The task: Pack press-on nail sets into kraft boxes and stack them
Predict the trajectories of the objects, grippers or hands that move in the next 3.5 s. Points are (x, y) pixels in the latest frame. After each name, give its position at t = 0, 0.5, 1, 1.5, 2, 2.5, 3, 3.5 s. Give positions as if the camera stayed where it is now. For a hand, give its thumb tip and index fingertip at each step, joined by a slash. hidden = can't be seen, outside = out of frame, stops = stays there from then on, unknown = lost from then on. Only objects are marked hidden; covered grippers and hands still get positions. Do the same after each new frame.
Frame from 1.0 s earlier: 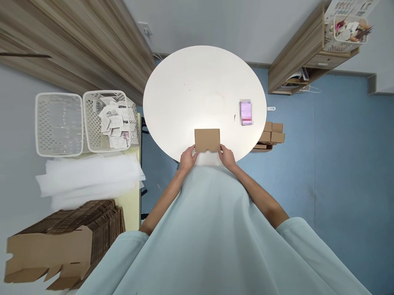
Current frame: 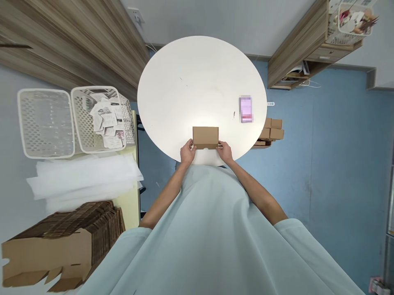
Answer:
small brown kraft box: (206, 138) (209, 147) (208, 148) (207, 147) (209, 155) (211, 161) (232, 170) (265, 153)
left hand: (195, 146)/(193, 139) (196, 145)/(195, 144) (198, 146)/(197, 143) (196, 146)/(196, 143) (198, 155)/(197, 151) (202, 162)/(200, 161) (222, 175)/(221, 170) (253, 158)/(252, 153)
right hand: (218, 147)/(216, 142) (222, 144)/(220, 147) (219, 145)/(217, 141) (219, 143)/(215, 143) (221, 148)/(221, 147) (224, 157)/(223, 156) (245, 176)/(243, 168) (279, 161)/(274, 158)

